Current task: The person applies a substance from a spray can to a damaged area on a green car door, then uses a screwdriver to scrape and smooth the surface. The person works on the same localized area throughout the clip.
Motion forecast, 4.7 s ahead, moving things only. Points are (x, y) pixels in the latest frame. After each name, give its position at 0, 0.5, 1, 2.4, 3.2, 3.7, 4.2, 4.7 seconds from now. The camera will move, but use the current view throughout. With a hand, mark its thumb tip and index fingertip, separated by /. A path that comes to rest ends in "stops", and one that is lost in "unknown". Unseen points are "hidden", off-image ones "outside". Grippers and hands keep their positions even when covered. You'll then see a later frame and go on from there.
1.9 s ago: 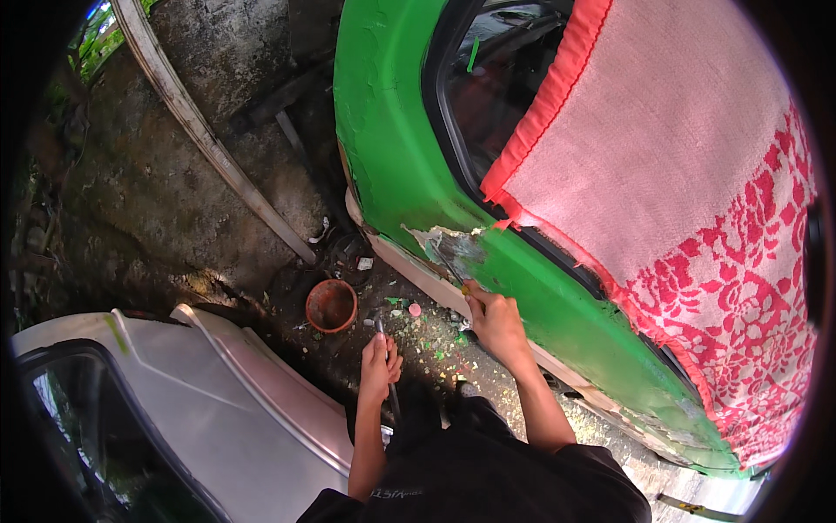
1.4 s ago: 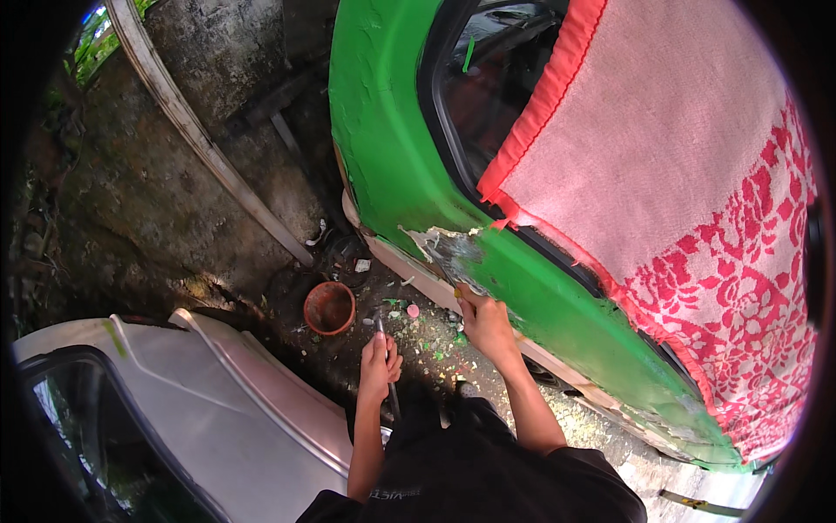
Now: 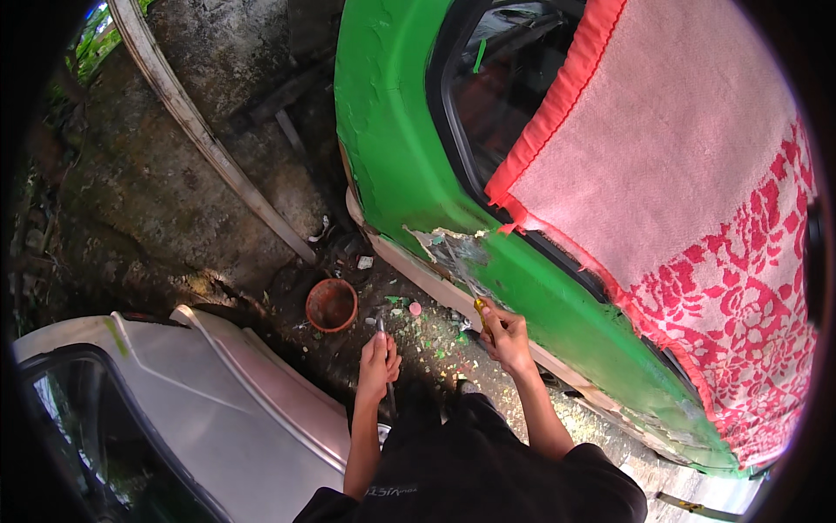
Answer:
yellow-handled screwdriver: (474, 295) (477, 301) (464, 288) (475, 297) (468, 285) (475, 285) (466, 280) (465, 278)
small metal hammer: (385, 363) (386, 365) (391, 358) (375, 353) (381, 352) (379, 349) (377, 335) (378, 340)
left hand: (380, 333)/(390, 350) (379, 333)/(390, 350) (384, 325)/(394, 342) (371, 320)/(380, 339) (372, 319)/(384, 336) (370, 317)/(382, 334) (371, 303)/(381, 321) (374, 309)/(383, 327)
right hand: (487, 311)/(478, 301) (487, 312)/(477, 302) (479, 305)/(469, 297) (485, 311)/(479, 298) (482, 299)/(479, 286) (486, 299)/(486, 284) (475, 292)/(475, 277) (475, 290)/(475, 275)

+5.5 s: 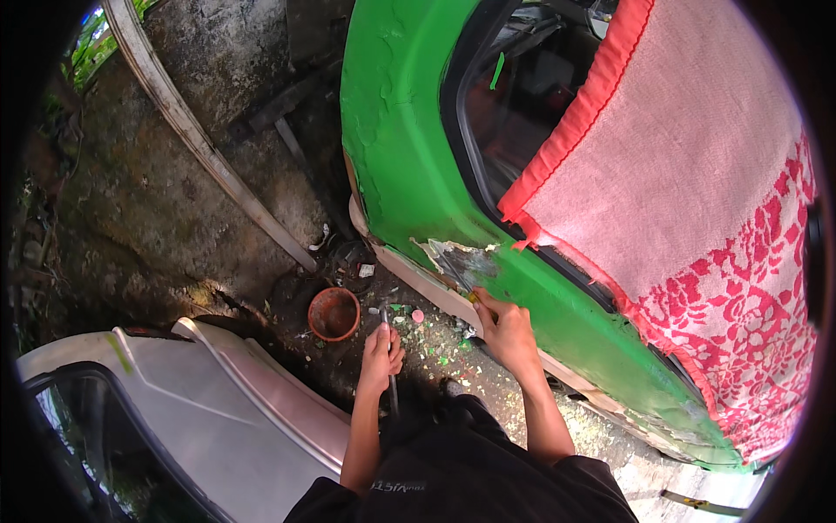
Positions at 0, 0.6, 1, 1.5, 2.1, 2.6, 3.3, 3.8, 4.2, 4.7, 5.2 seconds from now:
yellow-handled screwdriver: (470, 294) (463, 289) (465, 287) (465, 290) (437, 272) (462, 291) (451, 286) (452, 288) (447, 280) (437, 276) (439, 275)
small metal hammer: (389, 356) (384, 354) (379, 350) (365, 357) (375, 345) (367, 346) (362, 346) (368, 356) (369, 357) (361, 362) (360, 348)
left hand: (383, 323)/(393, 342) (380, 322)/(390, 341) (373, 317)/(384, 335) (359, 326)/(371, 342) (368, 313)/(377, 330) (361, 315)/(370, 331) (356, 316)/(366, 334) (363, 325)/(373, 342) (362, 326)/(372, 343) (353, 331)/(365, 349) (354, 319)/(364, 336)
right hand: (479, 305)/(480, 291) (473, 299)/(471, 286) (471, 294)/(471, 282) (473, 301)/(472, 286) (442, 284)/(440, 272) (469, 302)/(468, 288) (460, 301)/(461, 288) (460, 295)/(461, 281) (455, 293)/(456, 279) (442, 287)/(439, 277) (449, 289)/(448, 276)

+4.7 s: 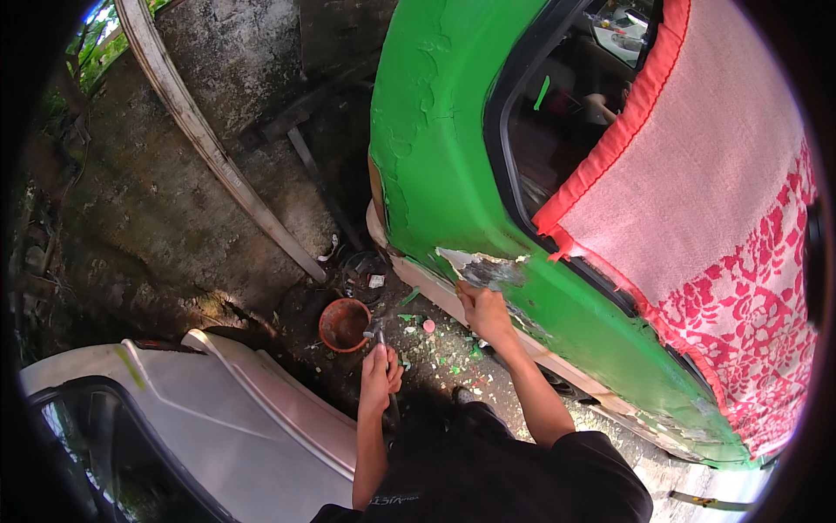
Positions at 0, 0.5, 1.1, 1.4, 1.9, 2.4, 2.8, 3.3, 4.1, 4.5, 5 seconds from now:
yellow-handled screwdriver: (461, 288) (465, 287) (475, 295) (490, 306) (521, 322) (517, 326) (513, 323) (513, 320) (516, 316) (516, 323) (509, 314)
small metal hammer: (388, 374) (387, 361) (383, 366) (394, 362) (410, 366) (419, 370) (417, 367) (421, 368) (417, 367) (416, 373) (423, 367)
left hand: (380, 343)/(392, 361) (380, 332)/(390, 349) (376, 337)/(387, 353) (390, 332)/(399, 350) (409, 334)/(416, 353) (417, 337)/(424, 356) (415, 336)/(423, 354) (419, 335)/(427, 353) (412, 336)/(422, 350) (414, 342)/(421, 355) (418, 337)/(427, 347)
right hand: (466, 298)/(462, 288) (475, 300)/(473, 287) (481, 302)/(480, 289) (502, 317)/(496, 305) (537, 335)/(527, 324) (531, 347)/(512, 346) (527, 342)/(510, 339) (528, 334)/(514, 338) (534, 333)/(520, 324) (528, 337)/(517, 327) (524, 325)/(513, 315)

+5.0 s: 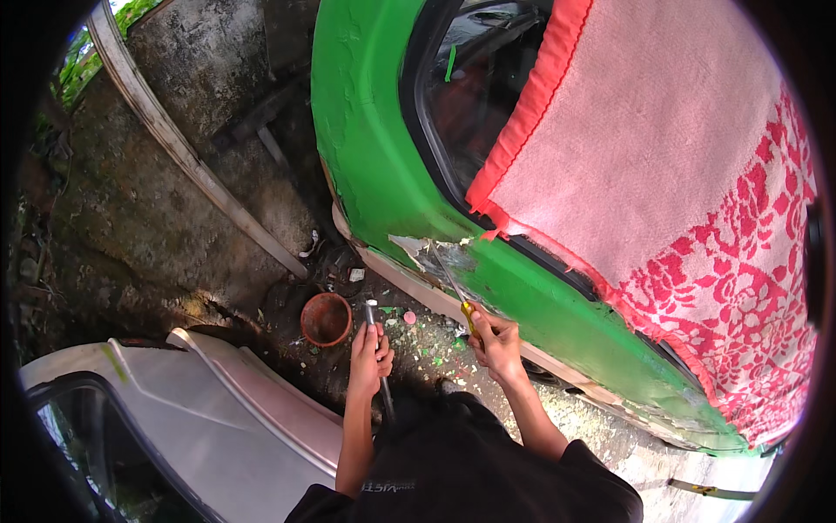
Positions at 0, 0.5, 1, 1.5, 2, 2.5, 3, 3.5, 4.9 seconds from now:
left hand: (371, 326)/(381, 336) (373, 331)/(382, 345) (370, 332)/(378, 347) (374, 331)/(381, 346) (365, 329)/(373, 344) (376, 326)/(383, 341) (366, 336)/(374, 351) (373, 334)/(380, 349) (376, 336)/(384, 351)
right hand: (477, 311)/(468, 301) (485, 317)/(475, 307) (478, 311)/(470, 300) (469, 309)/(462, 297) (482, 316)/(474, 304) (473, 313)/(465, 300) (477, 311)/(468, 300) (482, 315)/(477, 301) (478, 299)/(475, 284)

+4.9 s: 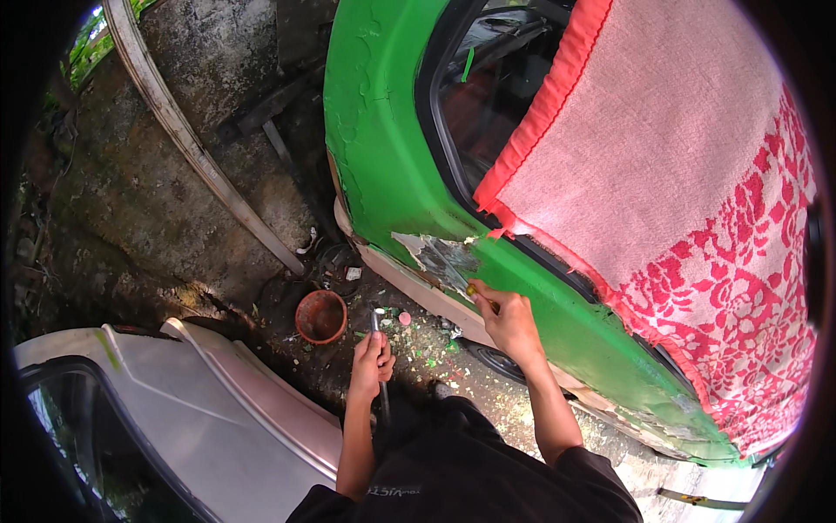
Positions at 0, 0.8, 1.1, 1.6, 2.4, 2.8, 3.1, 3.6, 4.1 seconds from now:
yellow-handled screwdriver: (469, 286) (474, 308) (457, 308) (449, 303) (456, 303) (453, 303) (443, 296) (458, 309) (458, 312)
small metal hammer: (379, 362) (365, 365) (365, 362) (366, 358) (366, 360) (361, 357) (368, 354) (358, 349) (360, 345)
right hand: (481, 299)/(479, 285) (485, 319)/(474, 324) (474, 327)/(455, 331) (460, 324)/(449, 320) (464, 321)/(455, 316) (464, 321)/(457, 312) (458, 313)/(450, 307) (466, 320)/(458, 311) (469, 329)/(461, 320)

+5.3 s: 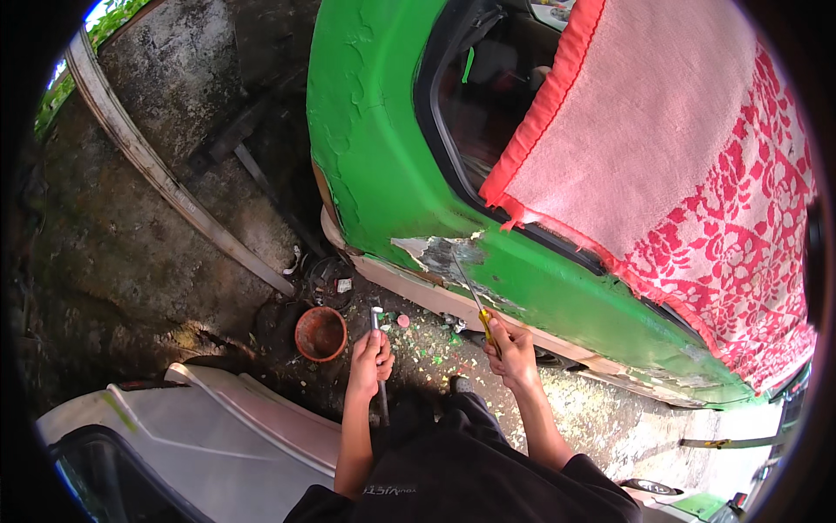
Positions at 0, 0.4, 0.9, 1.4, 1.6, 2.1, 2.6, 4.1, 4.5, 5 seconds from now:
yellow-handled screwdriver: (479, 306) (465, 297) (477, 300) (468, 301) (454, 296) (463, 297) (465, 297) (469, 294) (469, 295) (472, 304)
right hand: (488, 318)/(479, 307) (479, 311)/(470, 300) (489, 315)/(479, 304) (482, 315)/(474, 303) (473, 311)/(466, 299) (479, 315)/(471, 305) (480, 314)/(471, 303) (485, 304)/(476, 294) (487, 305)/(476, 295) (486, 317)/(474, 323)

